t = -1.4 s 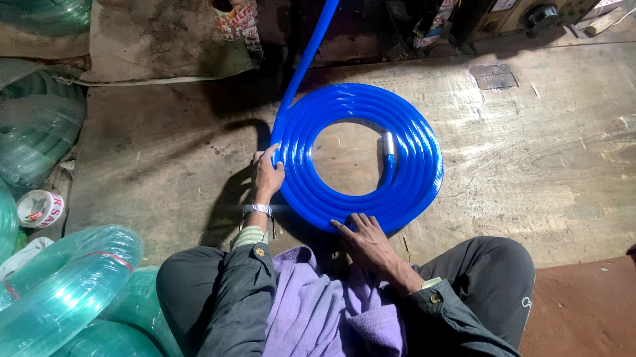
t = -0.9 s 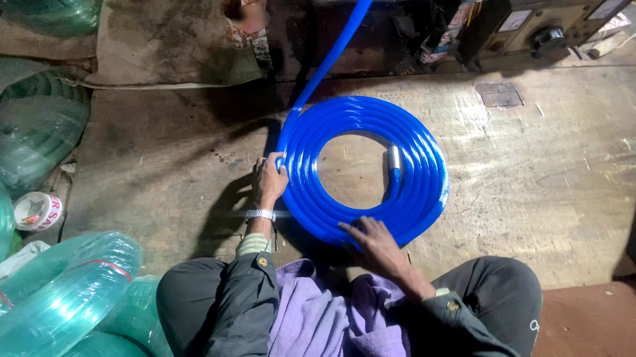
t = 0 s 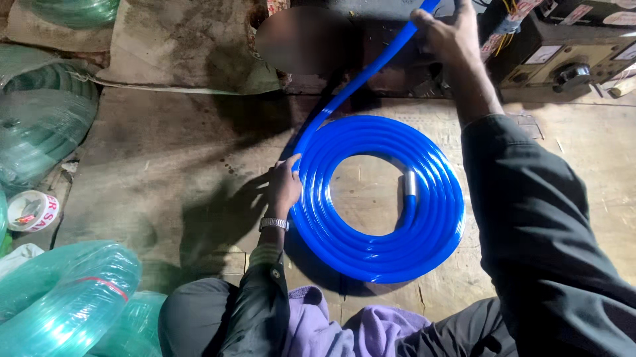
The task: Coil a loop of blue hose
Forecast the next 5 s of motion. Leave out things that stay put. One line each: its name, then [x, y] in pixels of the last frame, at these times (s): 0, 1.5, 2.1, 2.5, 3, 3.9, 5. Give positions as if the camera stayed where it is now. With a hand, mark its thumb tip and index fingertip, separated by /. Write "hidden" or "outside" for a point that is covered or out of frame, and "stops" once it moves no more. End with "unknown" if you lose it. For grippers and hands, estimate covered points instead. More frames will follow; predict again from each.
right hand: [415, 11]/outside [466, 80]/[471, 83] [467, 90]/[474, 87] [456, 106]/[463, 106] [449, 115]/[459, 111] [455, 107]/[470, 95] [474, 143]/[496, 139]

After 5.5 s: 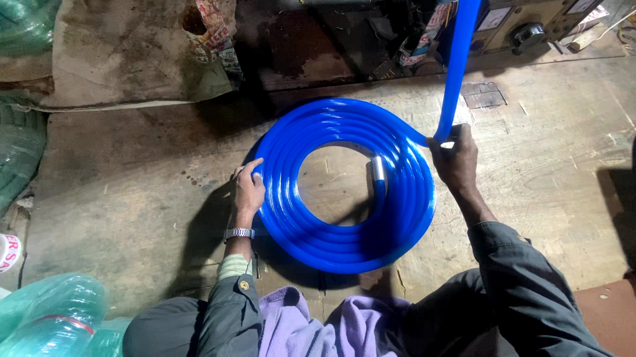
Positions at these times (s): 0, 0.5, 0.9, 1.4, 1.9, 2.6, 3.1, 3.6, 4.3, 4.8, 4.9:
blue hose: [344, 131] [349, 132] [357, 132] [378, 140] [381, 142] [379, 143] [367, 145] [366, 145] [357, 142] [353, 141] [351, 140]
left hand: [256, 176]/[261, 158] [255, 172]/[259, 159] [327, 129]/[328, 117] [492, 29]/outside [426, 119]/[422, 92] [424, 183]/[436, 158] [375, 215]/[399, 200] [376, 218]/[377, 234] [365, 225]/[360, 246] [357, 229]/[360, 249] [352, 229]/[357, 247]
right hand: [427, 139]/[448, 135] [420, 162]/[439, 158] [409, 175]/[427, 165] [407, 183]/[421, 174] [411, 199]/[416, 171] [425, 192]/[431, 189] [434, 189]/[436, 188] [448, 178]/[447, 165] [436, 181]/[437, 174] [431, 185]/[431, 181] [428, 185]/[434, 183]

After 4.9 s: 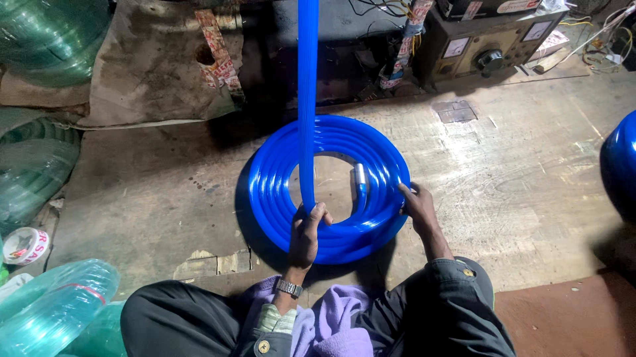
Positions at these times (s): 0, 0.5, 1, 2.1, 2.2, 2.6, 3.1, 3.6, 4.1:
left hand: [321, 204]/[326, 220] [317, 205]/[327, 218] [312, 204]/[321, 206] [310, 210]/[314, 212] [312, 210]/[319, 213] [312, 221]/[307, 211] [279, 163]/[262, 156] [263, 177]/[252, 184] [275, 176]/[266, 181]
right hand: [398, 181]/[408, 182] [395, 188]/[408, 183] [396, 195]/[413, 182] [378, 207]/[379, 190] [360, 226]/[357, 212] [355, 247]/[354, 236] [354, 245]/[352, 236] [356, 245]/[354, 236] [358, 250]/[357, 244]

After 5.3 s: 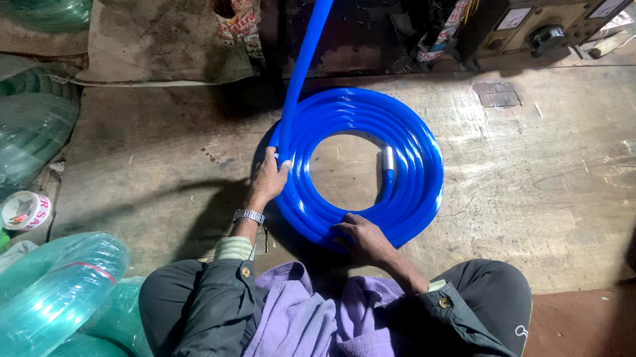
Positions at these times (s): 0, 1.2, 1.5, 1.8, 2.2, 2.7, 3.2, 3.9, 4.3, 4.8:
left hand: [290, 162]/[275, 149] [289, 166]/[278, 156] [287, 166]/[276, 152] [285, 166]/[275, 154] [283, 165]/[275, 145] [286, 163]/[285, 148] [284, 165]/[285, 151] [279, 160]/[282, 143] [280, 163]/[283, 147] [279, 155]/[283, 147]
right hand: [334, 240]/[335, 231] [332, 239]/[327, 223] [332, 239]/[325, 227] [332, 240]/[324, 226] [328, 238]/[325, 225] [332, 229]/[329, 219] [372, 67]/[380, 49] [384, 38]/[395, 35] [409, 60]/[420, 52] [400, 80]/[411, 73]

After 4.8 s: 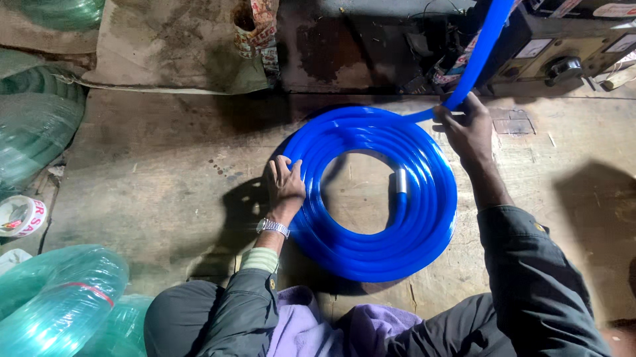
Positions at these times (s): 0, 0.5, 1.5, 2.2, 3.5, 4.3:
left hand: [296, 171]/[301, 163] [294, 176]/[299, 163] [296, 181]/[298, 162] [297, 181]/[297, 161] [282, 170]/[288, 154] [298, 205]/[293, 188]
right hand: [432, 107]/[443, 100] [425, 118]/[436, 108] [434, 120]/[445, 115] [428, 132]/[439, 129] [464, 149]/[475, 141] [475, 181]/[480, 176]

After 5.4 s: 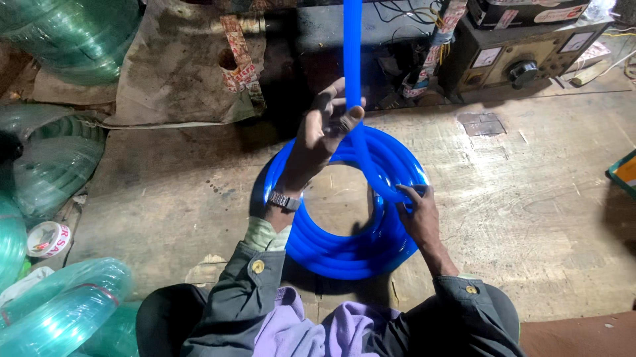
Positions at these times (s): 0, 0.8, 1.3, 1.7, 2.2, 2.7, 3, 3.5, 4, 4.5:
blue hose: [356, 151] [345, 147] [339, 145] [340, 144] [341, 145] [341, 146] [341, 146] [341, 146] [344, 147] [346, 148]
left hand: [362, 111]/[349, 82] [304, 180]/[317, 170] [307, 180]/[327, 176] [312, 185]/[329, 182] [316, 190]/[329, 187] [323, 197]/[334, 194] [324, 200]/[334, 198] [326, 195]/[332, 204] [326, 202]/[317, 197] [321, 211]/[318, 210]
right hand: [399, 203]/[396, 186] [416, 190]/[417, 179] [403, 183]/[412, 177] [402, 185]/[413, 179] [402, 191]/[417, 186] [403, 201]/[416, 188] [405, 201]/[414, 185] [404, 202]/[410, 186] [373, 248]/[362, 234] [379, 245]/[374, 245]

